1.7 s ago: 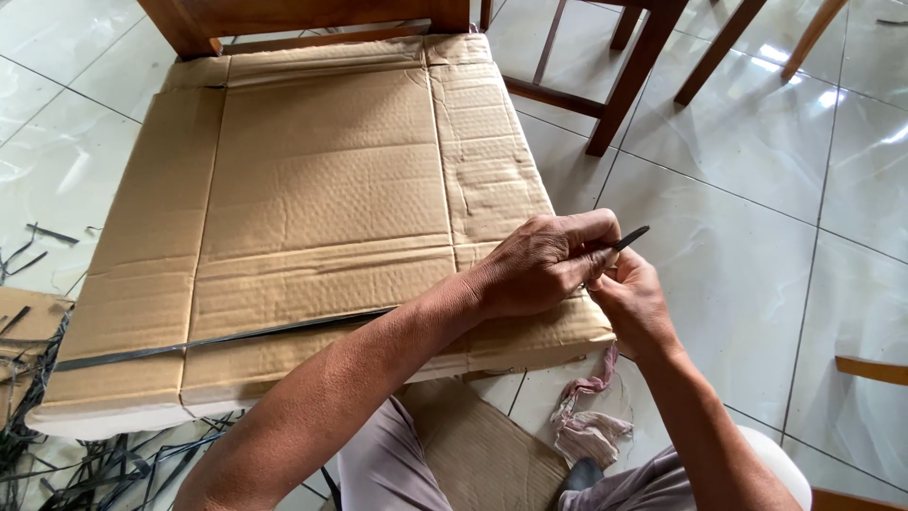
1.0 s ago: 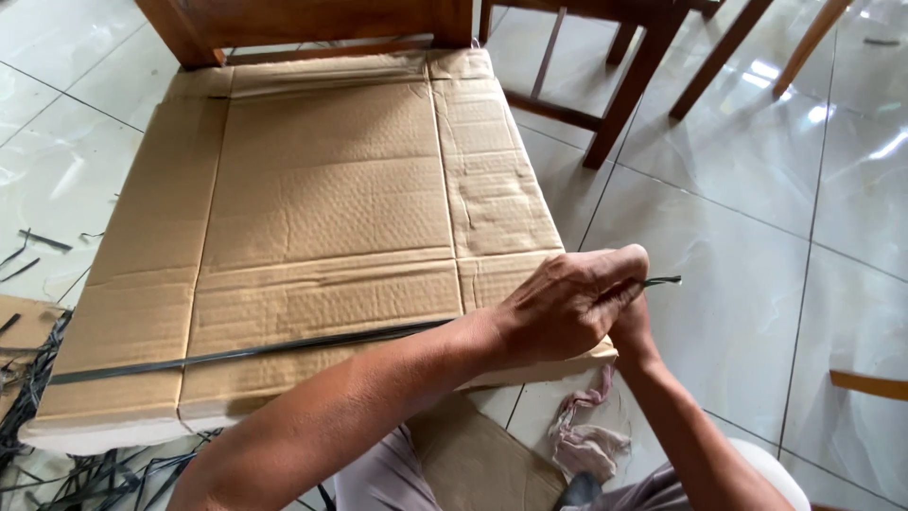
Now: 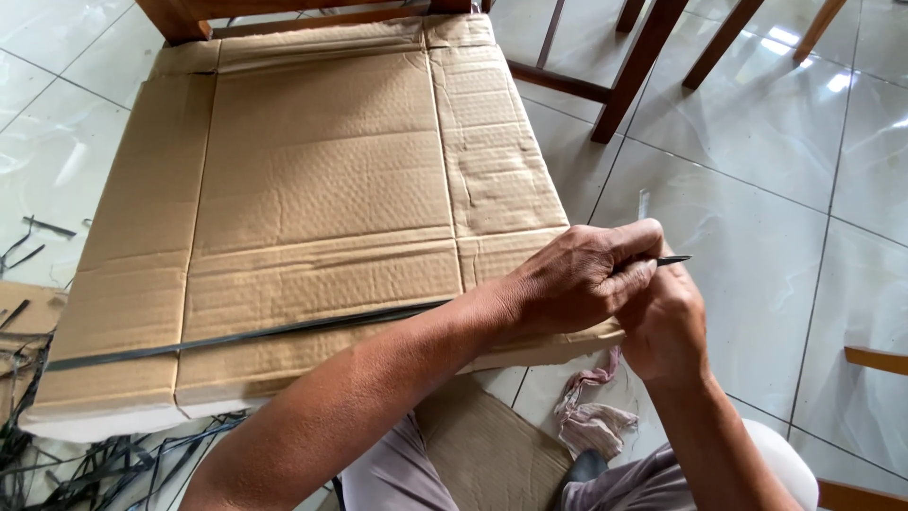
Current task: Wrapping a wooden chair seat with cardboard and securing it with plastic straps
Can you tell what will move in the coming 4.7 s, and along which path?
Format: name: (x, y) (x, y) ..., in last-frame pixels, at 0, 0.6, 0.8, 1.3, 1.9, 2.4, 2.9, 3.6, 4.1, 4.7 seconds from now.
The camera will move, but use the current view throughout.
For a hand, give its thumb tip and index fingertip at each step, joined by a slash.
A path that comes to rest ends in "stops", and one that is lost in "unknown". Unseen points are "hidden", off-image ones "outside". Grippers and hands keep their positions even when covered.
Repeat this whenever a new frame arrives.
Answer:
black plastic strap: (333, 321) (350, 317) (352, 319) (332, 325) stops
left hand: (647, 268)/(659, 263) (637, 280)/(645, 280) (637, 283)/(648, 284) (619, 247)/(623, 244) (590, 284)/(576, 278) (581, 279)/(565, 273) (578, 281)/(561, 281) (588, 284)/(574, 281) (578, 285)/(571, 284) (575, 285)/(572, 281)
right hand: (644, 258)/(632, 272) (616, 208)/(612, 224) (621, 206)/(618, 221) (620, 205)/(612, 225) (615, 209)/(611, 231) (595, 277)/(592, 265) (613, 296)/(601, 296) (607, 277)/(607, 269) (600, 282)/(594, 265) (597, 288)/(582, 292)

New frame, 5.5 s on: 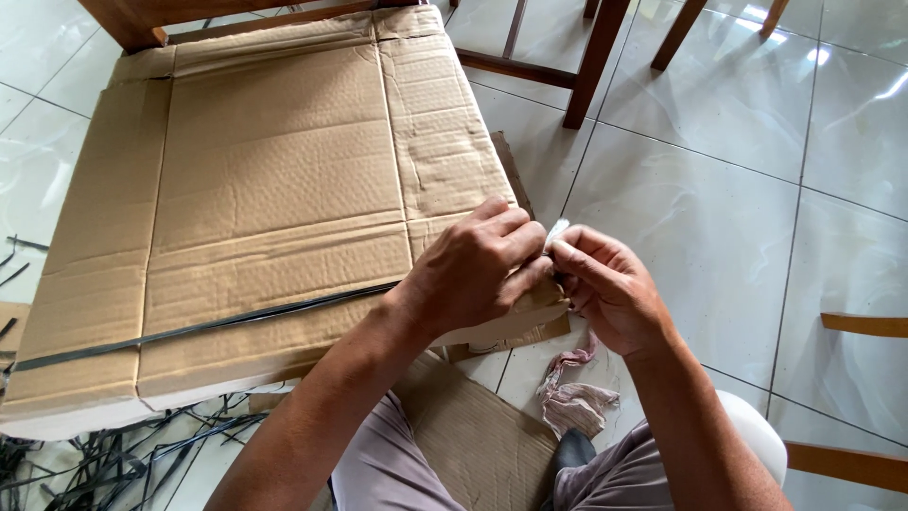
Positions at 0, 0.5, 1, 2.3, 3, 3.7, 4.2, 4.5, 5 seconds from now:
left hand: (547, 258)/(526, 259) (521, 260)/(510, 259) (535, 270)/(519, 268) (530, 278)/(524, 261) (499, 353)/(483, 301) (460, 387)/(452, 372) (356, 368)/(377, 351) (363, 359)/(363, 336) (348, 357)/(337, 340)
right hand: (562, 249)/(557, 254) (562, 256)/(563, 265) (625, 210)/(603, 231) (667, 191)/(644, 204) (539, 259)/(526, 223) (543, 262)/(539, 220) (488, 342)/(472, 286) (493, 318)/(472, 288) (489, 314)/(473, 285)

